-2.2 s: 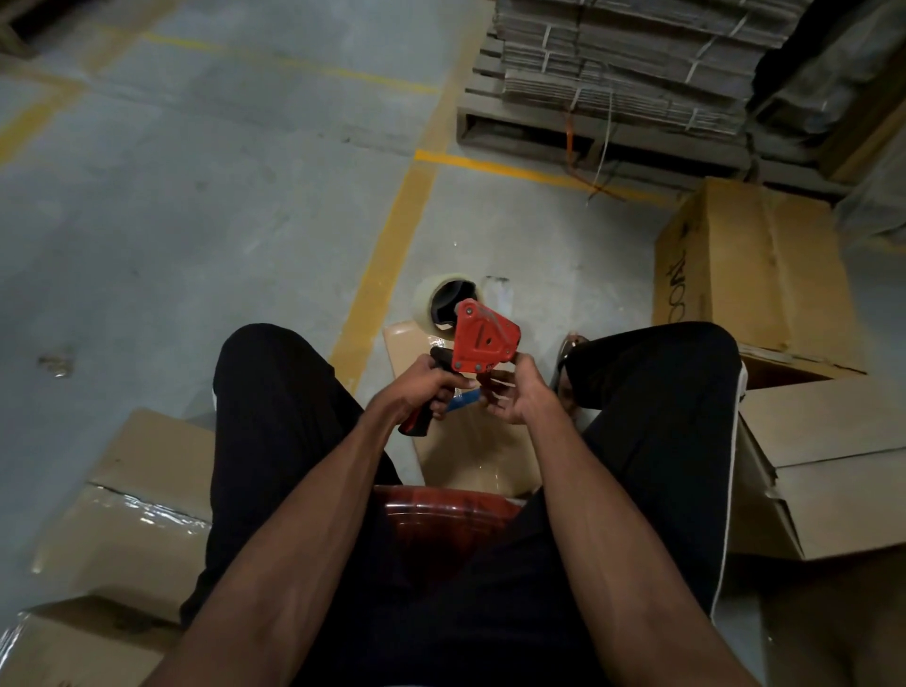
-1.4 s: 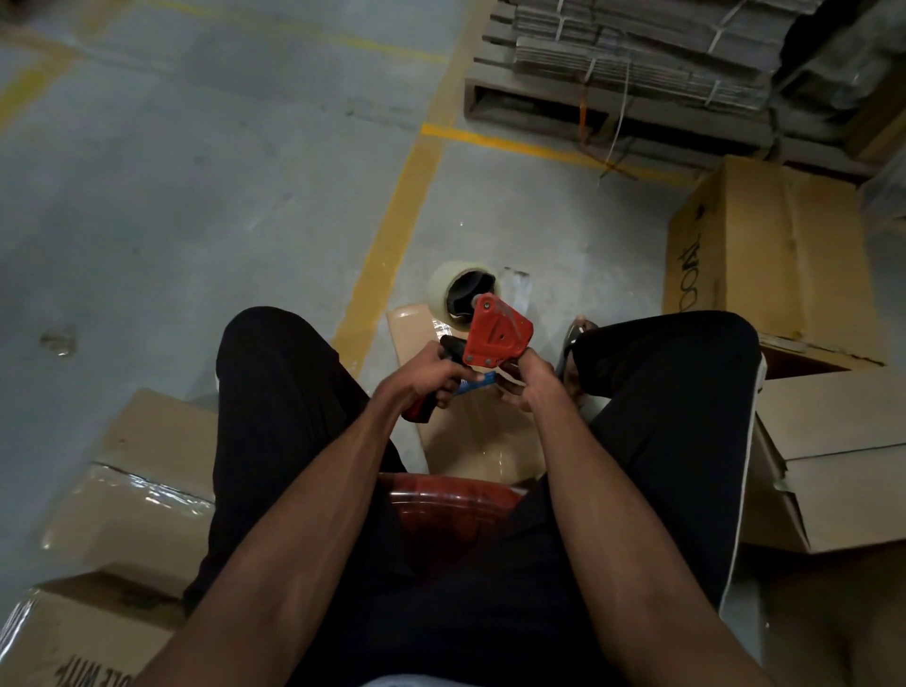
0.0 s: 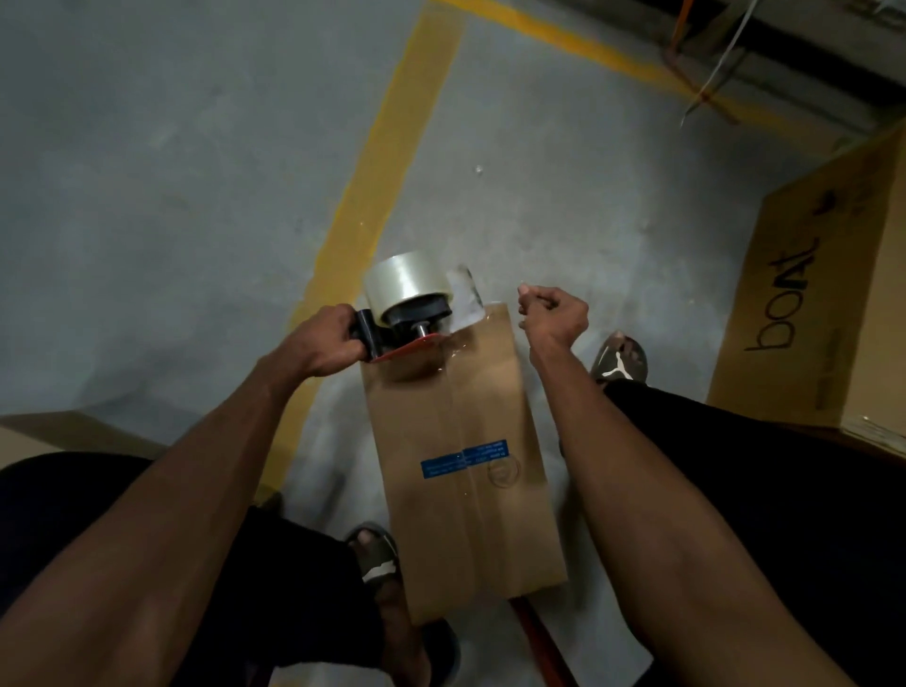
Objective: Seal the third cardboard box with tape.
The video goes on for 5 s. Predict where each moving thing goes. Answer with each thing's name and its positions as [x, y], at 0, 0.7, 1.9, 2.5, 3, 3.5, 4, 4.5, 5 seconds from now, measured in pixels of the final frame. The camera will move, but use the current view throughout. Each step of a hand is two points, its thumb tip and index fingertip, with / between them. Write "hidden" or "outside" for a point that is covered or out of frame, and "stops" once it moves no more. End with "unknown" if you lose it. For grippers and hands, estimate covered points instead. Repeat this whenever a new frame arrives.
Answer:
red tape dispenser with clear tape roll: [408, 314] [409, 318] [398, 310] [335, 318] [330, 314] [317, 372] [340, 329] [344, 367] [350, 370]
small cardboard box with blue label: [464, 456] [464, 456] [472, 445] [486, 363] [480, 341] [476, 348] [496, 309] [498, 299] [497, 295]
left hand: [366, 351]/[356, 349] [369, 351]/[359, 346] [357, 351]/[360, 320] [326, 376]/[322, 380] [321, 374]/[318, 376] [309, 430]/[310, 431] [346, 381]/[331, 393] [353, 417]/[342, 424] [349, 418]/[336, 421]
right hand: [523, 292]/[527, 293] [519, 297]/[522, 298] [464, 315]/[478, 296] [387, 285]/[397, 245] [376, 315]/[364, 262] [356, 401]/[342, 322] [390, 379]/[381, 296] [396, 362]/[367, 271] [282, 333]/[338, 301]

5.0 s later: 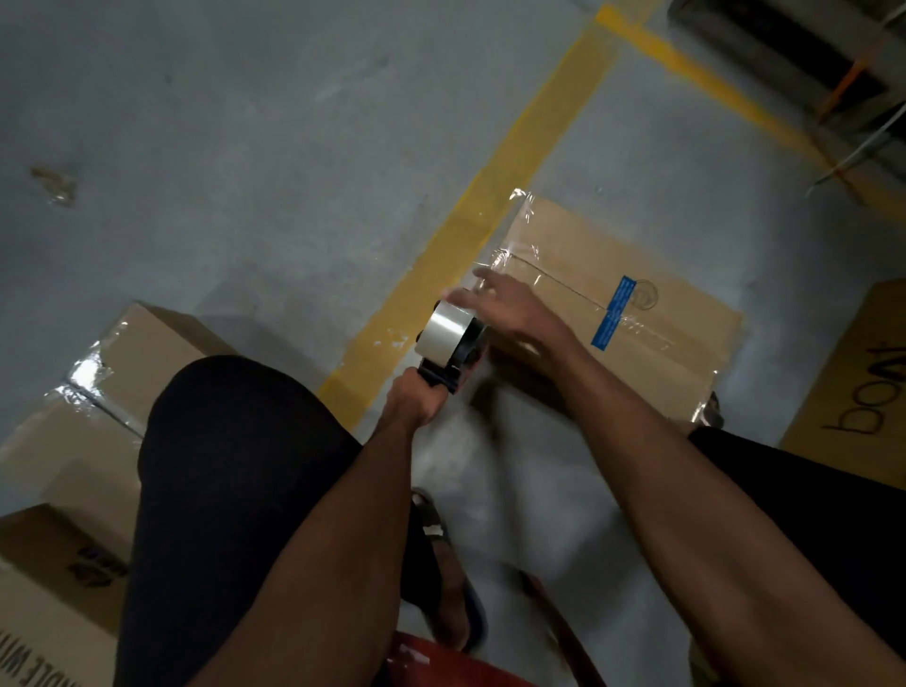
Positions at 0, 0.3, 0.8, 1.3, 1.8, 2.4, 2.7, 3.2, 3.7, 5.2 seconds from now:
red tape dispenser with clear tape roll: [450, 344] [441, 334] [424, 360] [394, 317] stops
small cardboard box with blue label: [612, 313] [612, 313] [612, 313] [612, 313] [612, 313] [612, 303] [615, 298] [572, 348] [540, 432] [533, 436]
left hand: [444, 387]/[426, 387] [453, 377]/[431, 386] [429, 387]/[411, 392] [410, 353]/[396, 359] [410, 358]/[381, 356] [483, 305]/[481, 310] [500, 273]/[502, 274] [509, 239]/[467, 244] [516, 371]/[485, 310] [508, 261]/[505, 298]
right hand: [437, 294]/[472, 279] [421, 360]/[465, 298] [417, 355]/[467, 311] [467, 308]/[483, 291] [465, 311]/[489, 284] [525, 294]/[522, 272] [555, 288]/[557, 223] [570, 305]/[576, 239] [570, 398]/[600, 334] [625, 297]/[605, 329]

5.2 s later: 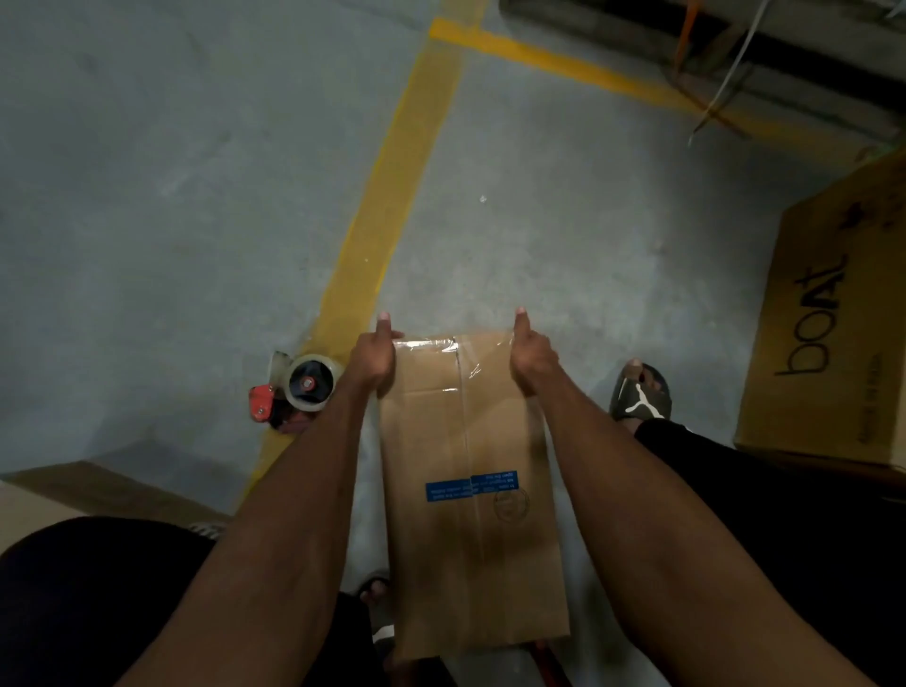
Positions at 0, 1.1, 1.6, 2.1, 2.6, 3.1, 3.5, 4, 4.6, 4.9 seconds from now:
small cardboard box with blue label: [471, 484] [474, 485] [471, 485] [473, 484] [474, 486] [462, 493] [468, 507] [472, 424] stops
left hand: [385, 310]/[402, 345] [387, 317]/[416, 349] [422, 319]/[411, 332] [426, 317]/[409, 341] [405, 295]/[397, 323] [414, 470]/[377, 420] [423, 570]/[387, 492] [423, 504]/[379, 445] [391, 527]/[378, 513] [386, 528]/[365, 501]
right hand: [521, 309]/[519, 344] [489, 313]/[484, 329] [460, 316]/[458, 316] [464, 314]/[491, 339] [507, 284]/[514, 307] [497, 461]/[525, 417] [497, 573]/[520, 502] [499, 534]/[527, 465] [484, 569]/[518, 485] [479, 569]/[517, 483]

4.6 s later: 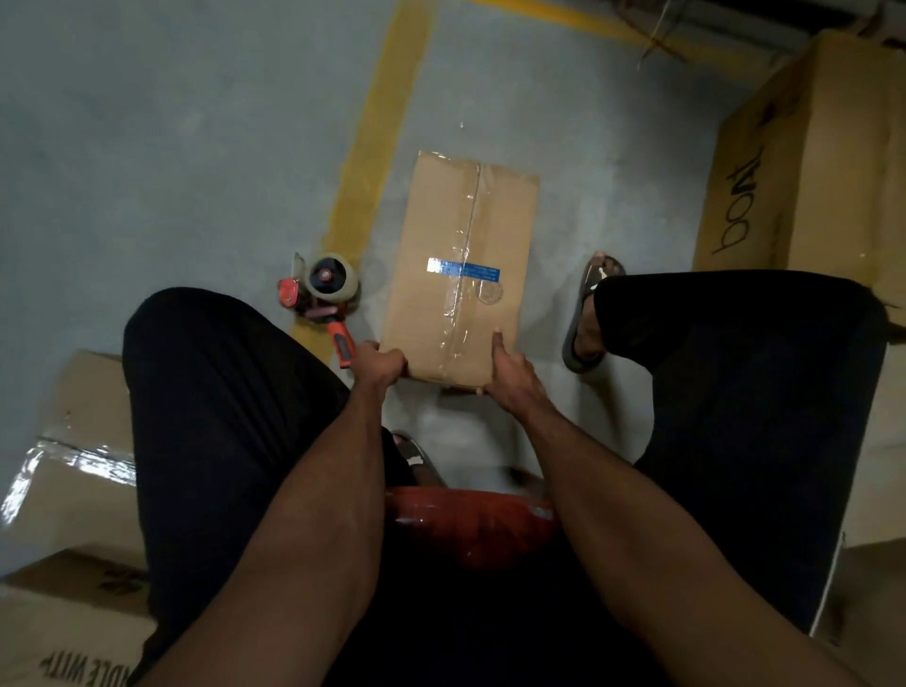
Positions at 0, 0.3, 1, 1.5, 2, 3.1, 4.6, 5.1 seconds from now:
red tape dispenser with clear tape roll: [320, 293] [320, 293] [320, 293] [320, 293] [320, 293] [320, 293] [305, 273] [375, 224]
small cardboard box with blue label: [463, 272] [462, 270] [491, 277] [468, 250] [457, 216] [468, 361] stops
left hand: [404, 358]/[393, 353] [400, 360]/[381, 347] [443, 358]/[438, 373] [387, 319]/[379, 327] [380, 279]/[368, 278] [413, 330]/[385, 303] [333, 299]/[336, 307] [431, 274]/[405, 284]
right hand: [478, 390]/[501, 326] [474, 393]/[501, 327] [458, 345]/[468, 338] [432, 291]/[407, 211] [439, 225]/[424, 158] [479, 371]/[511, 306] [417, 364]/[395, 294] [469, 294]/[458, 280]

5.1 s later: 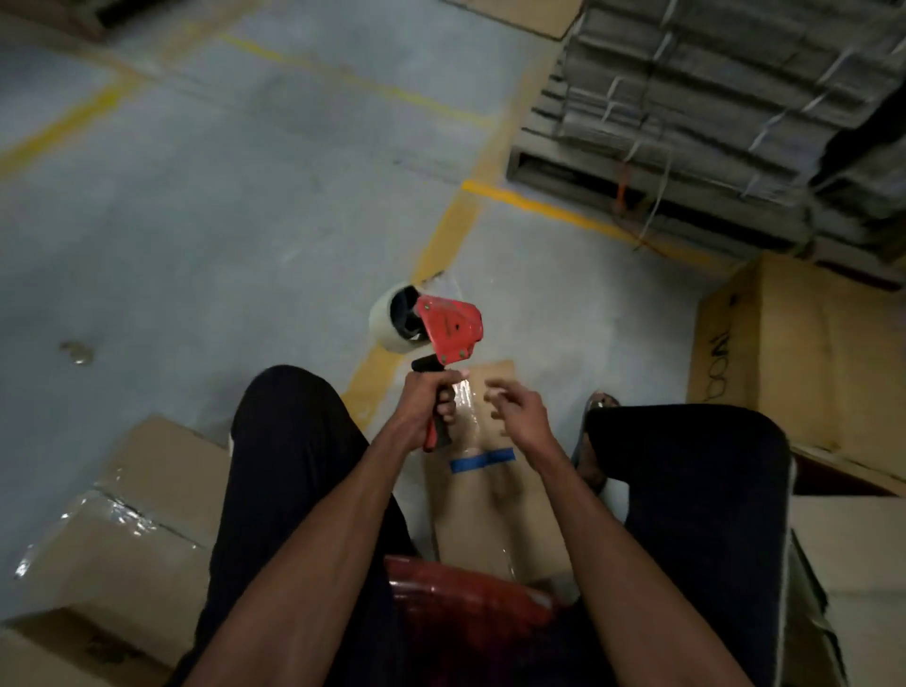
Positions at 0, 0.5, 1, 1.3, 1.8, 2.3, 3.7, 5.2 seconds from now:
red tape dispenser with clear tape roll: [432, 337] [471, 365] [469, 364] [475, 365] [469, 363] [482, 368] [502, 383] [469, 359]
left hand: [466, 377]/[446, 382] [504, 409]/[478, 422] [502, 404]/[473, 417] [506, 405]/[476, 419] [500, 404]/[474, 415] [507, 413]/[481, 421] [520, 437]/[495, 435] [442, 385]/[431, 372]
right hand: [492, 399]/[484, 388] [518, 397]/[518, 367] [541, 396]/[514, 395] [561, 398]/[521, 410] [554, 399]/[525, 399] [562, 392]/[526, 390] [534, 426]/[527, 419] [526, 361]/[521, 355]

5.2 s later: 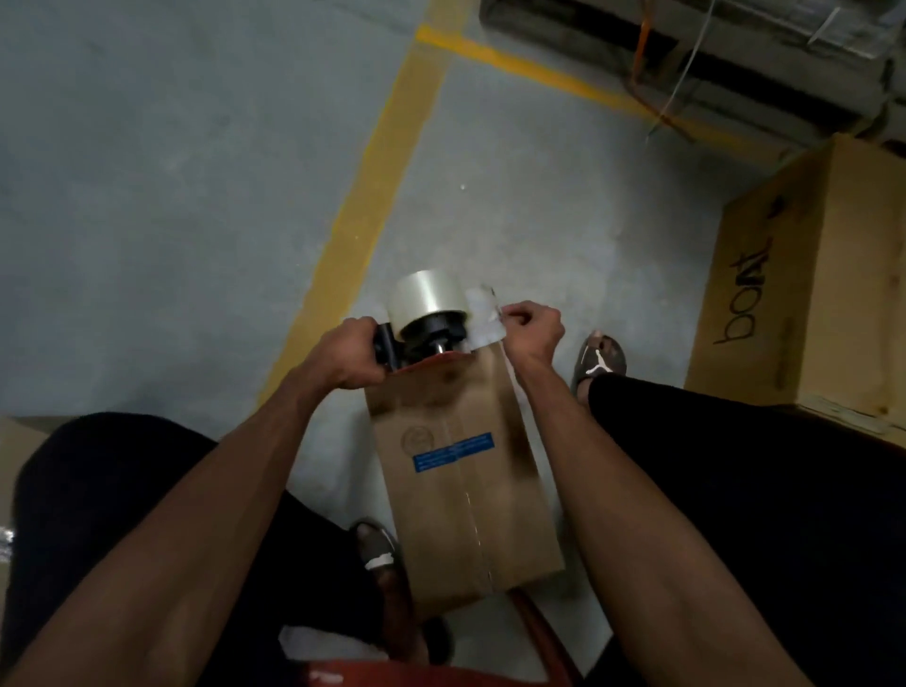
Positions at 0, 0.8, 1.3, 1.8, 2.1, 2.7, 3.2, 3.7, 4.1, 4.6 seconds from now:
red tape dispenser with clear tape roll: [429, 329] [403, 324] [399, 324] [400, 327] [376, 321] [324, 322] [332, 328] [319, 388] [331, 357] [333, 352]
small cardboard box with blue label: [457, 458] [457, 458] [457, 458] [457, 454] [461, 419] [461, 319] [462, 322] [463, 327] [466, 311] [469, 297]
left hand: [393, 370]/[375, 353] [374, 365]/[354, 356] [377, 366]/[355, 357] [377, 369]/[362, 350] [364, 366]/[346, 357] [345, 364]/[328, 371] [347, 373]/[331, 384] [332, 443]/[320, 445] [336, 411]/[327, 412] [342, 403]/[334, 401]
right hand: [507, 325]/[500, 319] [507, 309]/[510, 309] [490, 316]/[502, 317] [466, 320]/[483, 321] [427, 291]/[444, 305] [361, 271]/[359, 250] [377, 325]/[367, 297] [377, 361]/[348, 315] [392, 376]/[368, 308] [395, 357]/[360, 280]

